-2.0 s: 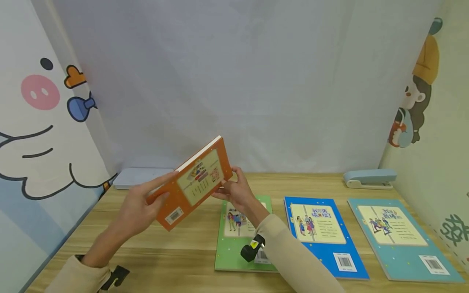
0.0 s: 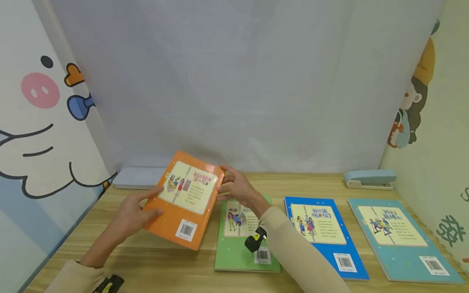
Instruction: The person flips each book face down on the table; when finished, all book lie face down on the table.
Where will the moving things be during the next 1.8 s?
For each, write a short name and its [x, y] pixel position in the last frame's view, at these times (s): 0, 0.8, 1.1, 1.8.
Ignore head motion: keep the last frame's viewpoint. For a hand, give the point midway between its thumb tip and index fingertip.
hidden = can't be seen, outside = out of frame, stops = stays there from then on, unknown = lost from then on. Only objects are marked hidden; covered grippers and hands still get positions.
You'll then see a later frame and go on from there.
orange book: [182, 199] [176, 219] [173, 224] [171, 229]
left hand: [165, 197] [161, 215] [160, 221] [159, 228]
right hand: [217, 175] [208, 187] [205, 191] [202, 196]

